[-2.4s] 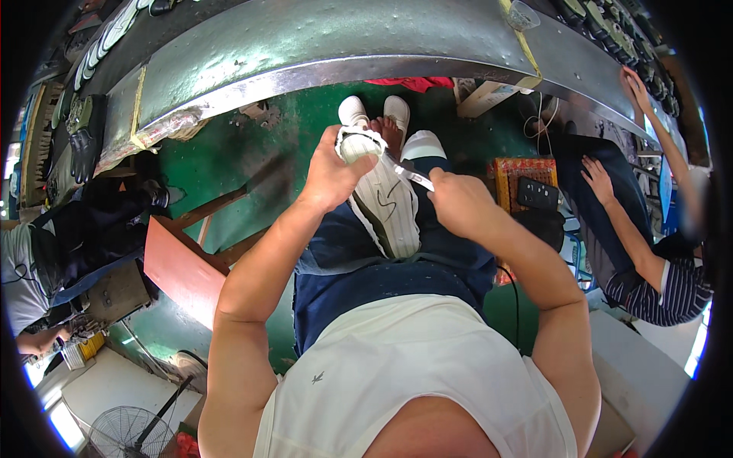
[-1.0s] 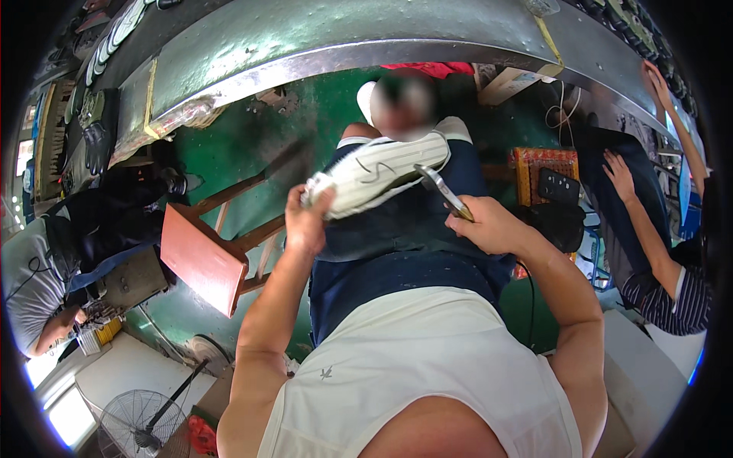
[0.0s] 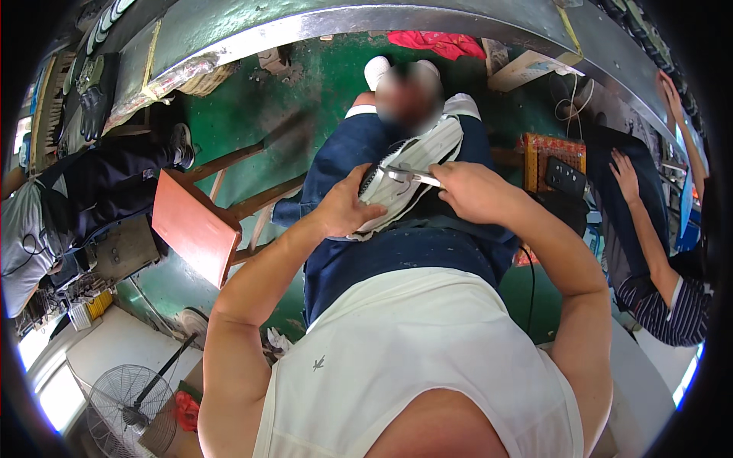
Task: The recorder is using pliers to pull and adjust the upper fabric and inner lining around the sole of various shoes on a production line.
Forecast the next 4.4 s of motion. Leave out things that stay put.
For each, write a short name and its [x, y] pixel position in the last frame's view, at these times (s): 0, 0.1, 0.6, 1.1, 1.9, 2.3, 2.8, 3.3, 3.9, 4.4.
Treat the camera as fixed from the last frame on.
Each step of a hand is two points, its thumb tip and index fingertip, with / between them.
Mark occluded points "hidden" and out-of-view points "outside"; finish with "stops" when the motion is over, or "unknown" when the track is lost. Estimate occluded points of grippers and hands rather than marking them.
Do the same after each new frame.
black shoe with loose white lining edge: [407, 174] [407, 171] [406, 171] [404, 170] [399, 142] [434, 130] [438, 145] [437, 149] [433, 138] [417, 131]
metal lasting pliers with yellowish handle: [419, 177] [416, 174] [413, 185] [402, 189] [463, 192] [498, 149] [517, 136] [509, 132] [496, 123] [547, 163]
left hand: [382, 211]/[370, 166] [383, 209]/[368, 165] [382, 210]/[368, 166] [380, 207]/[366, 163] [399, 128]/[375, 89] [454, 103]/[424, 77] [459, 107]/[431, 88] [459, 128]/[440, 102] [449, 118]/[439, 105] [428, 101]/[423, 96]
right hand: [443, 196]/[440, 180] [443, 190]/[439, 172] [436, 201]/[429, 186] [421, 206]/[422, 196] [460, 219]/[454, 214] [513, 181]/[514, 149] [536, 150]/[535, 117] [526, 144]/[523, 114] [518, 132]/[516, 124] [553, 190]/[552, 179]

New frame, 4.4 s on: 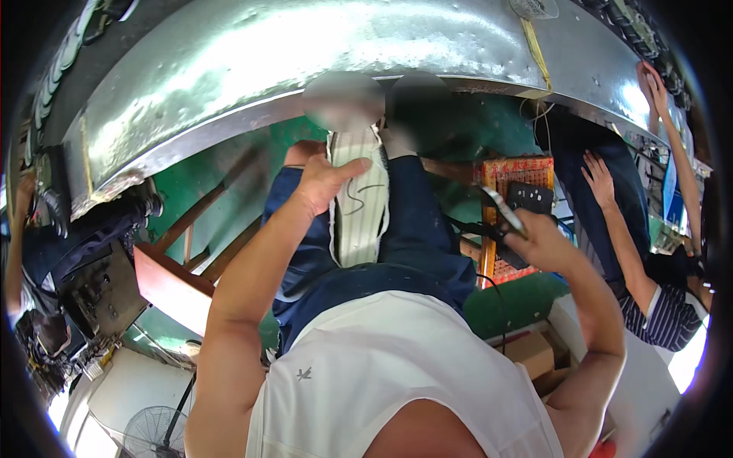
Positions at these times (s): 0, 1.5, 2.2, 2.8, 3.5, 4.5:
black shoe with loose white lining edge: [359, 197] [325, 238] [333, 235] [327, 239] [334, 235] [310, 249]
metal lasting pliers with yellowish handle: [504, 211] [350, 238] [360, 240] [349, 215] [344, 206] [352, 174]
left hand: [365, 164]/[363, 150] [301, 252]/[291, 216] [296, 232]/[293, 218] [289, 219]/[289, 218] [307, 235]/[299, 209] [288, 256]/[301, 229]
right hand: [508, 242]/[510, 226] [353, 266]/[366, 261] [383, 259]/[371, 231] [383, 222]/[373, 197] [379, 201]/[374, 189] [351, 204]/[349, 197]

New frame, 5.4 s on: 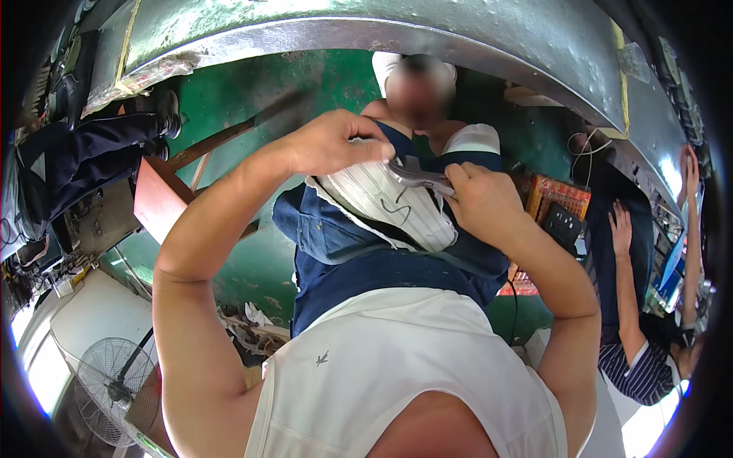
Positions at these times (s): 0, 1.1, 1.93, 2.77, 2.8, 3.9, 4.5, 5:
black shoe with loose white lining edge: [384, 197] [385, 193] [410, 172] [414, 168] [414, 167] [277, 133] [254, 111] [156, 169]
metal lasting pliers with yellowish handle: [429, 180] [409, 133] [443, 107] [452, 112] [453, 110] [558, 26] stops
left hand: [388, 158]/[386, 152] [342, 162]/[323, 137] [399, 143]/[396, 116] [409, 162]/[395, 115] [407, 163]/[396, 117] [172, 157]/[201, 113] [178, 219]/[208, 129] [142, 177]/[157, 154]
right hand: [451, 197]/[449, 176] [402, 192]/[415, 155] [417, 156]/[424, 116] [427, 155]/[438, 126] [426, 154]/[438, 126] [441, 136]/[401, 121] [375, 99]/[310, 103] [343, 72]/[335, 9]

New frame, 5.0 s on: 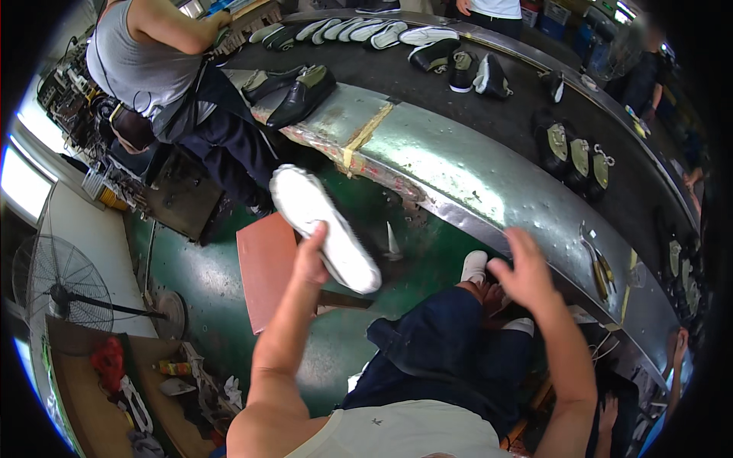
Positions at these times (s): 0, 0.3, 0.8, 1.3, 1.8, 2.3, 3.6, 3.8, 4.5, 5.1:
black shoe with loose white lining edge: [325, 229] [279, 194] [323, 97] [351, 96] [328, 93] [333, 99] stops
black loafer with stitched white insole: [301, 95] [301, 95] [301, 95] [301, 95] [301, 95] [296, 95] [293, 95] [291, 96] [272, 96] [299, 151]
left hand: [321, 225]/[333, 221] [281, 193]/[270, 188] [321, 106]/[294, 85] [328, 123]/[313, 94] [299, 121]/[273, 110] [278, 132]/[257, 127] [265, 108]/[276, 117] [265, 109]/[275, 120] [257, 105]/[255, 114] [250, 139]/[243, 126]
right hand: [496, 264]/[510, 230] [547, 241]/[566, 219] [547, 244]/[565, 221] [549, 245]/[567, 223] [538, 238]/[557, 216] [553, 246]/[567, 220] [556, 244]/[569, 218] unknown

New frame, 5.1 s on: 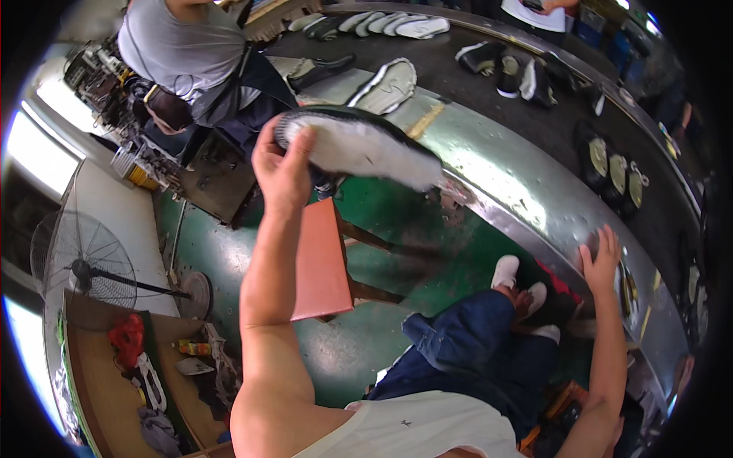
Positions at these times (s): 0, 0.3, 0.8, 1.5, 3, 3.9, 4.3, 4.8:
black loafer with stitched white insole: [361, 147] [464, 278] [495, 297] [480, 280] [486, 307] [477, 324] [479, 317] [485, 316]
left hand: [308, 130]/[298, 116] [472, 278]/[471, 236] [508, 288]/[512, 255] [442, 250]/[495, 264] [481, 347]/[477, 281] [466, 286]/[491, 307] [466, 283]/[493, 300] [458, 270]/[488, 271]
right hand: [587, 248]/[600, 230] [531, 307]/[537, 288] [534, 317]/[492, 323] [476, 370]/[505, 334] [522, 339]/[538, 298] [499, 340]/[497, 324] [500, 335]/[498, 319] [527, 342]/[496, 343]

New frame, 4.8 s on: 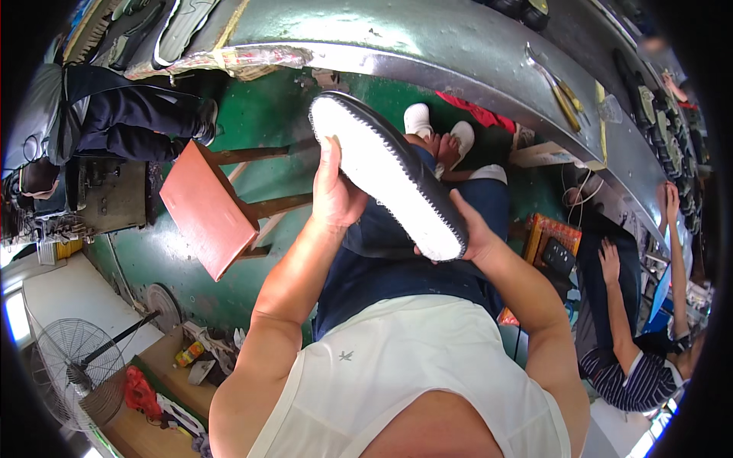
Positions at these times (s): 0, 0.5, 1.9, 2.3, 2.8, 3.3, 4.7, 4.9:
metal lasting pliers with yellowish handle: [557, 90] [553, 83] [421, 158] [425, 157] [415, 151] [425, 162] [423, 186] [419, 182]
black loafer with stitched white insole: [389, 175] [391, 189] [371, 192] [371, 191] [369, 193] [368, 186] [377, 197] [377, 197]
left hand: [313, 138]/[360, 123] [386, 174]/[380, 149] [366, 172]/[361, 145] [369, 169]/[348, 124] [366, 174]/[348, 124] [312, 139]/[341, 116] [337, 141]/[369, 125] [334, 135]/[370, 125]
right hand: [454, 189]/[412, 203] [559, 97]/[575, 88] [443, 181]/[436, 146] [452, 171]/[444, 123] [428, 180]/[428, 152] [442, 182]/[439, 145] [436, 215]/[437, 198] [428, 208]/[434, 190]

